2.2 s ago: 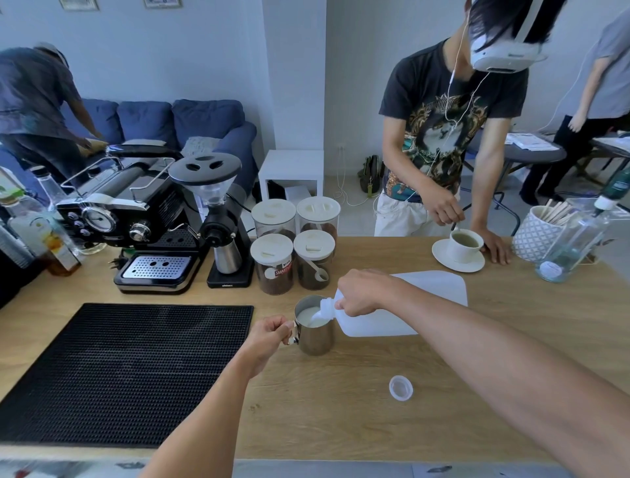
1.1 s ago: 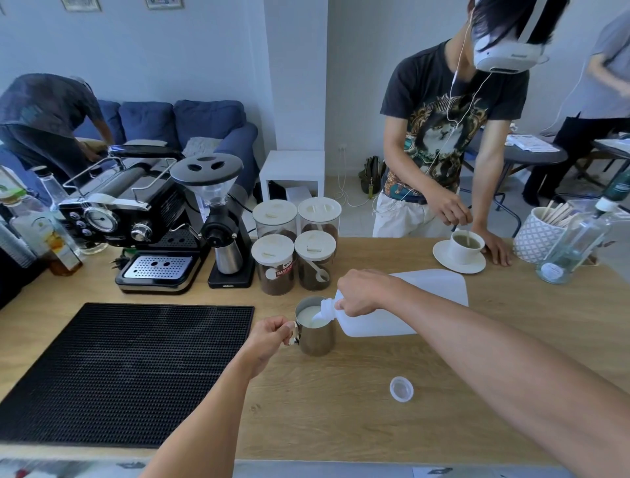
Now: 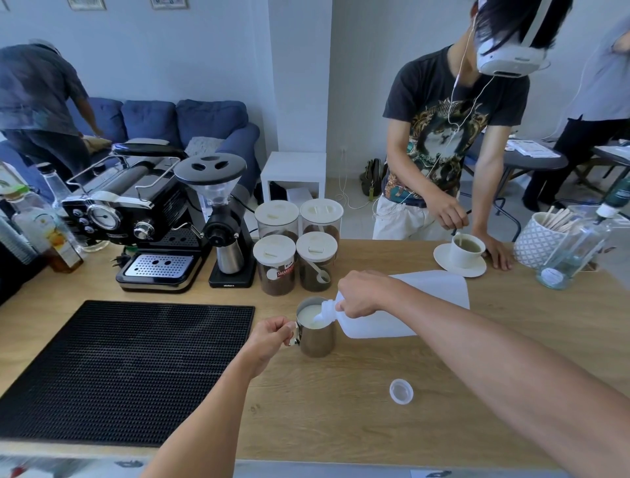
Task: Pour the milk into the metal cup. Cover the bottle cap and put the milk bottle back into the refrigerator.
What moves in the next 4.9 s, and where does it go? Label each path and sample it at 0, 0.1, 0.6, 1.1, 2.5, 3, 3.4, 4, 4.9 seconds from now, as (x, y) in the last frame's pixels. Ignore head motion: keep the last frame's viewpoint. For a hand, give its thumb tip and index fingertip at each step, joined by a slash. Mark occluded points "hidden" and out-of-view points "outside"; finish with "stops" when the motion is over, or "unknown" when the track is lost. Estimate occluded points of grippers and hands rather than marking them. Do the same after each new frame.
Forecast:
small white bottle cap: (401, 391) (401, 391) (401, 391) (401, 391) (401, 391) (401, 391) (402, 392) (430, 370) (405, 256)
left hand: (292, 325)/(288, 338) (292, 325)/(288, 339) (292, 326)/(290, 341) (279, 306)/(289, 320) (395, 312)/(377, 259) (395, 315)/(382, 264) (393, 315)/(383, 265) (404, 317)/(381, 258) (404, 308)/(388, 255)
right hand: (344, 300)/(360, 304) (342, 301)/(360, 304) (343, 296)/(361, 300) (350, 283)/(366, 287) (410, 275)/(413, 296) (427, 366)/(434, 367) (410, 409)/(391, 373) (431, 376)/(430, 368) (404, 264)/(405, 249)

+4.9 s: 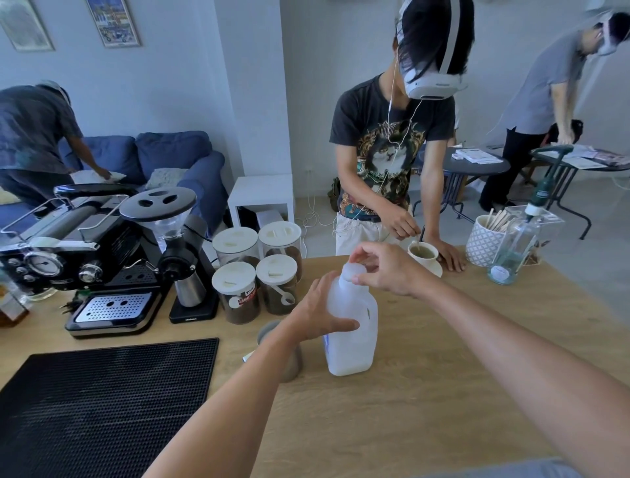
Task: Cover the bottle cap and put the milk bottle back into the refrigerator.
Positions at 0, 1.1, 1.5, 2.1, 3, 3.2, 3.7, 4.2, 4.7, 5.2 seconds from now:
translucent plastic milk bottle: (351, 324) (350, 326) (350, 325) (350, 327) (418, 342) (516, 380) outside hidden hidden hidden
small white bottle cap: (353, 271) (348, 274) (350, 276) (346, 275) (433, 278) (545, 304) outside hidden hidden hidden
left hand: (357, 322)/(340, 272) (354, 320)/(341, 274) (354, 321)/(337, 271) (354, 321)/(339, 276) (426, 336)/(413, 285) (530, 378)/(511, 309) outside unknown
right hand: (351, 280)/(351, 264) (335, 283)/(354, 274) (348, 290)/(331, 271) (337, 281)/(356, 275) (441, 333)/(462, 336) (550, 374)/(585, 386) unknown

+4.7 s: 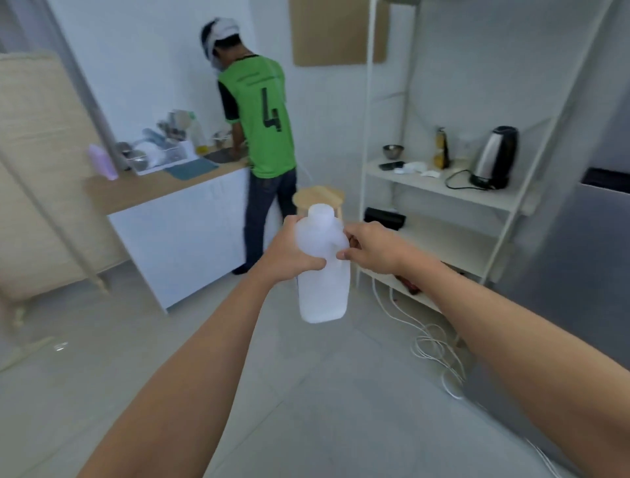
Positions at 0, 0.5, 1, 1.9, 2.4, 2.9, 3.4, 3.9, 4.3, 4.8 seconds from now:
translucent plastic milk bottle: (323, 268) (434, 260) (484, 238) (482, 223) (478, 228) (490, 244) (552, 290) outside outside outside
small white bottle cap: (321, 212) (445, 209) (494, 198) (494, 196) (490, 201) (514, 218) (590, 256) outside outside outside
gray lower refrigerator door: (561, 315) (561, 315) (561, 315) (561, 315) (582, 199) (573, 236) outside outside outside outside
left hand: (325, 262)/(308, 224) (438, 256)/(427, 220) (482, 236)/(477, 206) (482, 225)/(481, 202) (479, 229)/(478, 208) (497, 246)/(500, 225) (562, 291)/(566, 258) outside outside outside
right hand: (338, 255)/(350, 250) (453, 252)/(468, 252) (513, 211)/(522, 218) (569, 206)/(601, 185) (568, 196)/(603, 187) (590, 207)/outside outside outside outside outside

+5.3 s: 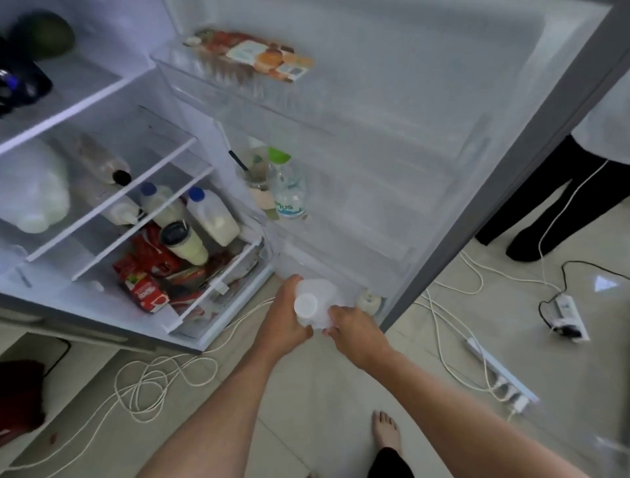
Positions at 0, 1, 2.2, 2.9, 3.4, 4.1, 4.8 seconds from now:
translucent plastic milk bottle: (319, 302) (348, 281) (342, 309) (342, 309) hidden hidden hidden
small white bottle cap: (306, 306) (346, 273) hidden hidden hidden hidden hidden
gray lower refrigerator door: (364, 148) (364, 148) (364, 148) (367, 183) (328, 220) (168, 292) (49, 256)
left hand: (310, 326)/(306, 289) (333, 291)/(336, 273) (228, 181)/(191, 144) (139, 48)/outside (19, 135)/outside outside outside
right hand: (328, 324)/(334, 319) (354, 289)/(357, 290) (272, 175)/(276, 131) outside outside outside outside

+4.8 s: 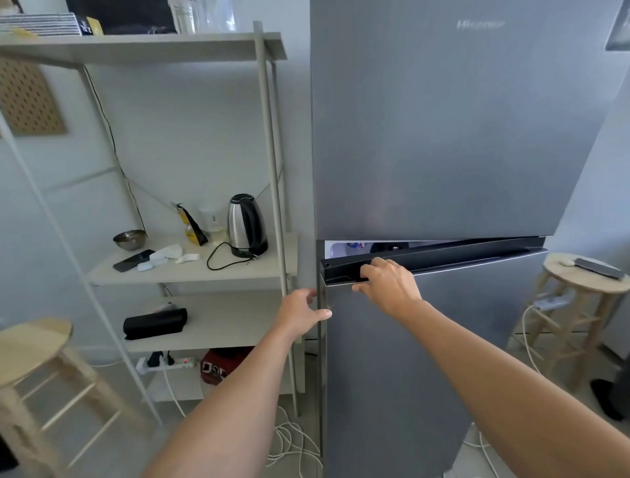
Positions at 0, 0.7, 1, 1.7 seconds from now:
gray lower refrigerator door: (413, 365) (427, 334) (422, 331) (417, 332)
left hand: (330, 312)/(314, 292) (325, 281)/(322, 292) (323, 278)/(318, 290) (301, 264)/(292, 274)
right hand: (354, 281)/(365, 276) (348, 277)/(363, 271) (347, 273)/(363, 268) (322, 244)/(335, 249)

